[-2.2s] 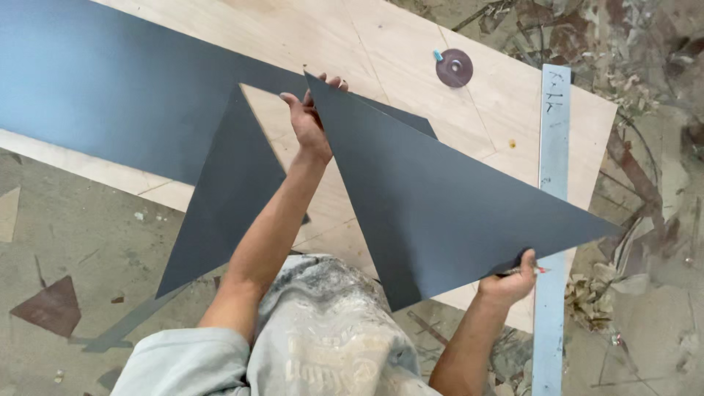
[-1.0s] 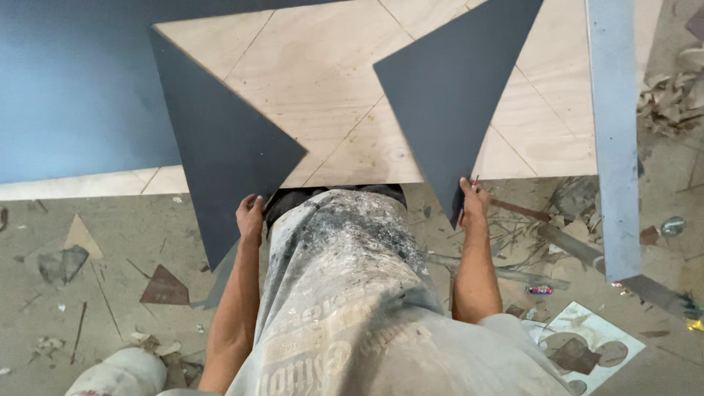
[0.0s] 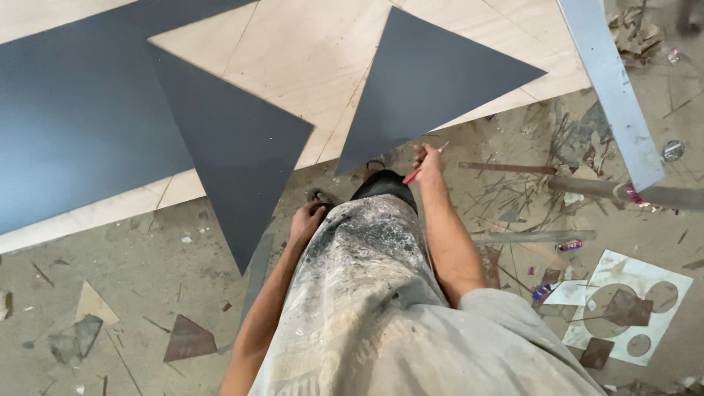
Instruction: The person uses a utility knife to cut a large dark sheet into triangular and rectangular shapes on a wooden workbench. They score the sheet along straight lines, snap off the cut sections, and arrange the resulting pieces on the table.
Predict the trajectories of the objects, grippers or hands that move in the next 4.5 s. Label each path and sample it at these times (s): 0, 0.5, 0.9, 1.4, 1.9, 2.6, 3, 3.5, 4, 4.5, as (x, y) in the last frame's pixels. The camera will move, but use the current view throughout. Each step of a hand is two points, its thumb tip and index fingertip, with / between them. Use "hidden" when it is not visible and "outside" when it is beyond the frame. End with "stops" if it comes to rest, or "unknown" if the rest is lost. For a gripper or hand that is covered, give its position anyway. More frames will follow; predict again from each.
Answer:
dark grey triangular laminate piece: (425, 86) (428, 85) (414, 94) (417, 105) (412, 104) (412, 102) (412, 102) (409, 103) (412, 102) (413, 99)
red utility knife with taped handle: (421, 168) (503, 123) (510, 111) (505, 145) (502, 140) (499, 141) (500, 141) (501, 142) (503, 137) (496, 139)
left hand: (326, 203)/(320, 198) (350, 186)/(333, 148) (332, 186)/(321, 157) (320, 187)/(301, 165) (310, 172)/(306, 185) (309, 171)/(307, 180) (308, 172)/(308, 181) (307, 174)/(306, 183) (308, 167)/(306, 177) (313, 165)/(309, 173)
right hand: (426, 132)/(421, 135) (495, 109)/(502, 121) (513, 76)/(511, 85) (509, 115)/(509, 121) (507, 112)/(502, 116) (509, 114)/(515, 117) (507, 113)/(513, 118) (508, 115)/(512, 118) (506, 114)/(511, 114) (512, 106)/(508, 114)

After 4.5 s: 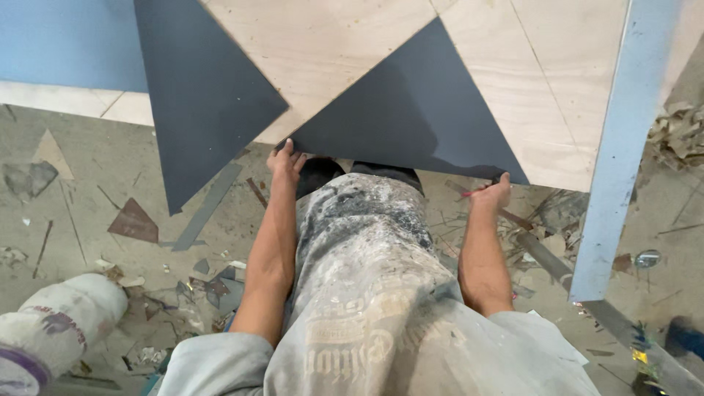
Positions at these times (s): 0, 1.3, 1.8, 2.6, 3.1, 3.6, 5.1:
dark grey triangular laminate piece: (200, 97) (165, 91) (3, 90) (100, 34) (73, 17) (110, 25) (94, 9)
red utility knife with taped handle: (480, 190) hidden hidden (243, 118) (283, 81) (293, 65) (270, 108)
left hand: (289, 133)/(285, 136) (198, 161)/(201, 164) (130, 159)/(136, 154) (249, 101)/(252, 105) (131, 76)/(93, 59) (161, 97)/(136, 65) (54, 78)/(64, 76)

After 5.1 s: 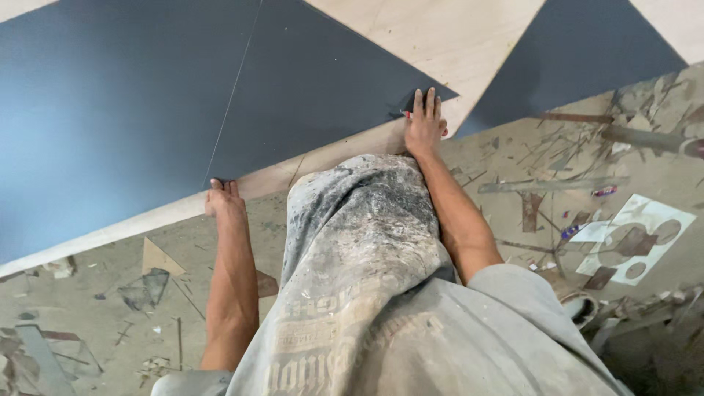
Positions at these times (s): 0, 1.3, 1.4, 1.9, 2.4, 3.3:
red utility knife with taped handle: (409, 114) (409, 108) (411, 103) (427, 80) (432, 69) (427, 62)
left hand: (206, 179)/(210, 173) (218, 175)/(208, 183) (216, 175)/(205, 182) (216, 169)/(205, 175) (223, 172)/(215, 176) (223, 171)/(215, 176)
right hand: (404, 111)/(419, 82) (407, 107)/(424, 82) (409, 98)/(423, 77) (420, 74)/(426, 63) (422, 64)/(425, 50) (412, 51)/(422, 49)

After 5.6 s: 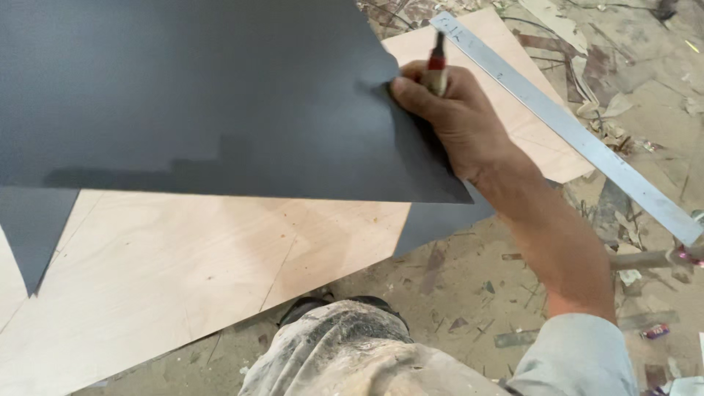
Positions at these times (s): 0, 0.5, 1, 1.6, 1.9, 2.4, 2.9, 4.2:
dark grey triangular laminate piece: (286, 116) (618, 198) (613, 279) (499, 322) (443, 330) (331, 248) (307, 252) (311, 266)
large dark grey laminate sheet: (143, 77) (616, 96) outside (494, 170) (471, 192) (392, 227) (389, 235) (396, 255)
red utility knife with taped handle: (436, 72) outside outside outside outside (304, 301) (257, 293) outside
right hand: (398, 91)/(389, 98) (674, 273)/(663, 266) outside outside outside (317, 272)/(312, 281) (268, 261)/(263, 268) (333, 387)/(338, 387)

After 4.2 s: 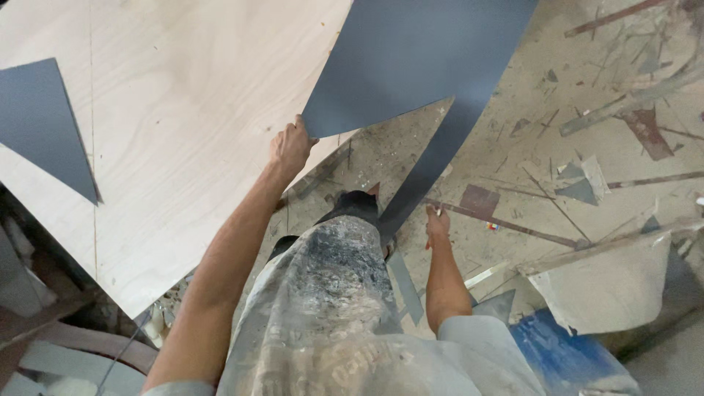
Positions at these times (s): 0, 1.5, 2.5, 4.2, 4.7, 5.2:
dark grey triangular laminate piece: (372, 77) outside (269, 97) (272, 126) (283, 85) (290, 83)
large dark grey laminate sheet: (462, 38) outside outside outside stops
red utility knife with taped handle: (436, 223) (388, 161) (368, 66) hidden (383, 15) (383, 15)
left hand: (318, 140)/(296, 115) (263, 11)/outside (183, 129)/(164, 96) (156, 136)/(156, 121) (167, 134)/(165, 120) (166, 136)/(166, 123)
right hand: (427, 196)/(429, 197) (389, 119)/(390, 127) (375, 89)/(378, 81) (361, 96)/(359, 95) (353, 91)/(351, 80) (351, 92)/(348, 80)

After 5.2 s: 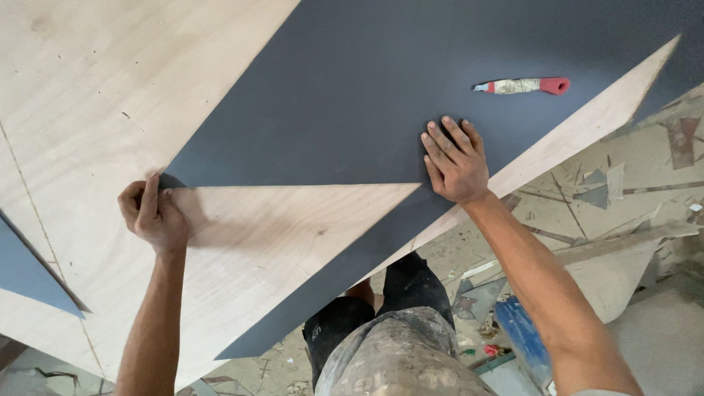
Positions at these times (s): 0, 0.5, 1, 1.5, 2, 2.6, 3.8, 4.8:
dark grey triangular laminate piece: (330, 110) (324, 118) (323, 126) (326, 123) (327, 123) (329, 100) (337, 97) (337, 97)
red utility knife with taped handle: (521, 86) (521, 86) (521, 86) (521, 86) (521, 86) (521, 86) (511, 84) outside
left hand: (159, 191)/(156, 177) (157, 188)/(153, 177) (152, 192)/(151, 178) (151, 193)/(151, 179) (153, 191)/(152, 179) (157, 188)/(151, 175) (374, 48)/outside (388, 49)/outside
right hand: (428, 155)/(424, 136) (428, 156)/(423, 135) (424, 158)/(420, 138) (423, 155)/(419, 138) (424, 155)/(418, 137) (418, 151)/(413, 133) (467, 121)/(481, 98) outside

